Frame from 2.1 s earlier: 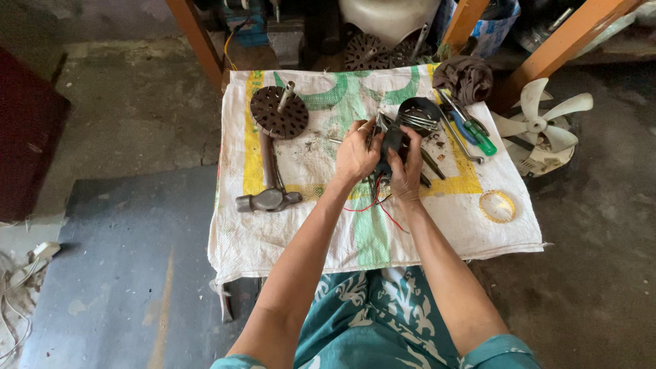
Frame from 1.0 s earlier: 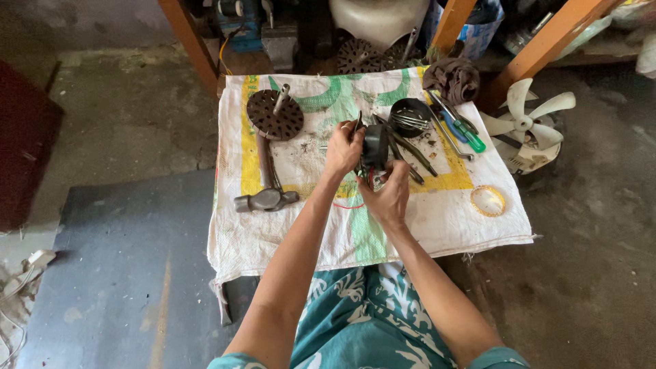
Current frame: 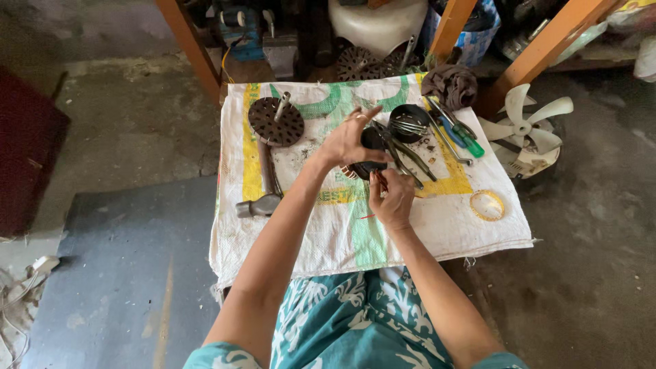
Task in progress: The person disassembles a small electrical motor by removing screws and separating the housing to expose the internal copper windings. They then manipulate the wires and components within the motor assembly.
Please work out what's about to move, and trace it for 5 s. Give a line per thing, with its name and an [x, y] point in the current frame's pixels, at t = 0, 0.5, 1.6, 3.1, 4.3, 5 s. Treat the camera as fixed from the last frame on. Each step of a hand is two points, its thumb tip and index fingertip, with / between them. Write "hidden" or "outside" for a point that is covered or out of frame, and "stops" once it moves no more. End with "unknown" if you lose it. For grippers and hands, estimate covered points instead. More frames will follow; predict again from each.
small black electric motor with copper windings and red wires: [366, 156] [363, 155] [363, 153] [362, 155] [355, 155] [353, 152]
left hand: [381, 158]/[377, 106] [363, 172]/[385, 127] [360, 120]/[336, 115] [383, 151]/[367, 109] [373, 143]/[351, 107] [371, 140]/[353, 108]
right hand: [372, 175]/[379, 181] [375, 173]/[378, 175] [356, 177]/[389, 165] [378, 167]/[394, 139] [380, 158]/[382, 159] [377, 149]/[380, 149]

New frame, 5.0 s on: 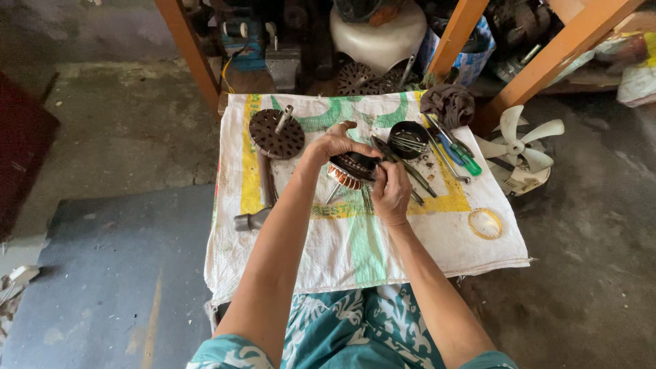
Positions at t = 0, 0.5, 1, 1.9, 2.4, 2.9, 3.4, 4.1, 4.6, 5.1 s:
left hand: [372, 156]/[353, 124] [372, 153]/[356, 124] [337, 124]/[316, 113] [333, 140]/[336, 153] [337, 139]/[342, 153] [338, 141]/[349, 143] [339, 145]/[345, 148] [344, 162]/[353, 162] stops
right hand: [379, 166]/[382, 166] [378, 164]/[382, 165] [381, 163]/[390, 161] [364, 157]/[355, 138] [365, 159]/[357, 140] [356, 165]/[360, 134] [354, 164]/[360, 144] [355, 171]/[367, 158] [367, 154]/[379, 151] [360, 179]/[376, 174]

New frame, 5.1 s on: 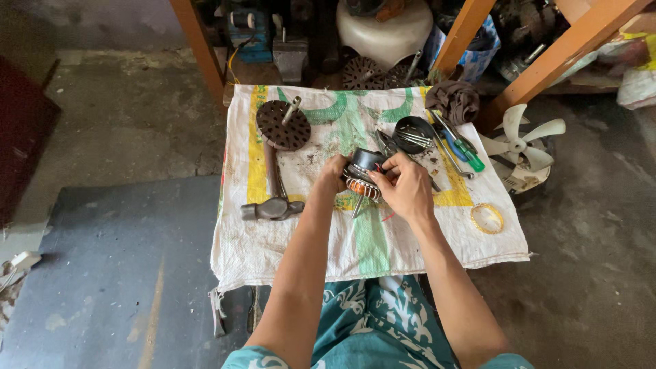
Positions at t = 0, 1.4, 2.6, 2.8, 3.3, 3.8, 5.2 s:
left hand: [350, 157]/[357, 158] [348, 161]/[354, 157] [368, 177]/[353, 135] [366, 176]/[357, 136] [361, 172]/[356, 136] [361, 172]/[357, 133] [361, 175]/[350, 134]
right hand: [369, 173]/[385, 168] [387, 154]/[386, 153] [378, 159]/[379, 151] [378, 156]/[379, 153] [379, 155]/[382, 155] [376, 155]/[380, 154] [375, 156]/[377, 152]

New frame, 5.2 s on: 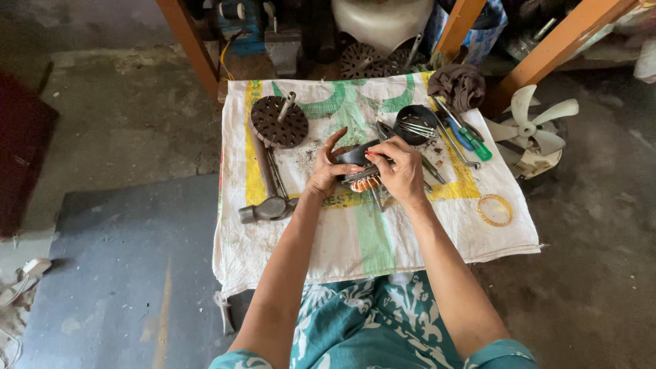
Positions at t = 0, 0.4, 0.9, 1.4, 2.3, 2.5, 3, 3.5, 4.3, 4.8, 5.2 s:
left hand: [357, 172]/[344, 129] [356, 166]/[348, 133] [357, 168]/[340, 128] [359, 172]/[345, 130] [358, 167]/[349, 136] [358, 166]/[348, 133] [357, 164]/[337, 126] [356, 167]/[341, 132] [356, 165]/[351, 141] [356, 166]/[342, 131] [356, 165]/[338, 129]
right hand: [369, 153]/[371, 149] [370, 154]/[377, 146] [371, 149]/[376, 150] [369, 148]/[374, 149] [372, 148]/[372, 141] [370, 148]/[371, 144] [371, 147]/[371, 143] [369, 148]/[371, 143] [382, 134]/[374, 134] [369, 143]/[366, 137] [369, 139]/[365, 137]

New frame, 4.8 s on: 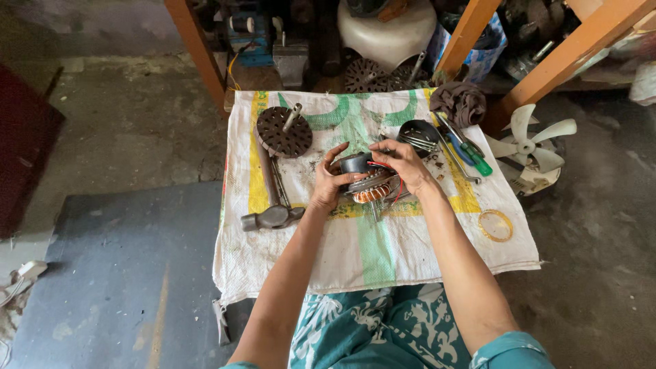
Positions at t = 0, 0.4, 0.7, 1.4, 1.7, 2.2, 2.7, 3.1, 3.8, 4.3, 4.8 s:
left hand: [361, 178]/[347, 144] [360, 177]/[343, 141] [360, 178]/[344, 143] [358, 175]/[350, 152] [358, 174]/[349, 149] [363, 178]/[356, 148] [363, 176]/[359, 153] stops
right hand: [374, 156]/[370, 150] [374, 152]/[370, 150] [372, 150]/[370, 148] [369, 210]/[380, 207] [370, 203]/[377, 202] [370, 203]/[377, 207] [370, 203]/[374, 203] [370, 201]/[376, 204] [373, 199]/[378, 196] [371, 199]/[376, 200] [373, 200]/[377, 205]

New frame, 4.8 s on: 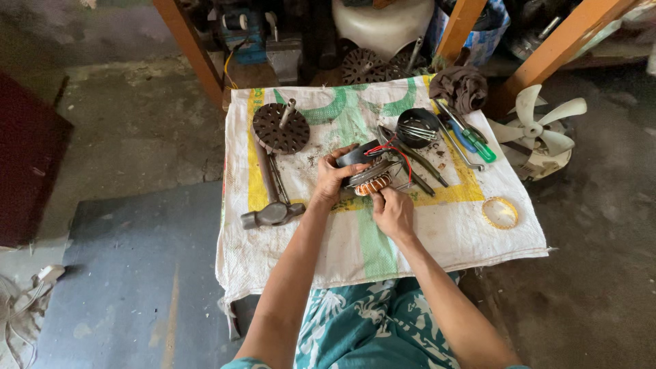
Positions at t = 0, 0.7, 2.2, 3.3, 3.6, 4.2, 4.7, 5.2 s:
right hand: [374, 193]/[378, 198] [375, 196]/[379, 199] [378, 193]/[382, 194] [381, 197]/[383, 185] [382, 195]/[382, 190] [383, 192]/[383, 192] [386, 189]/[386, 185] [396, 182]/[393, 176]

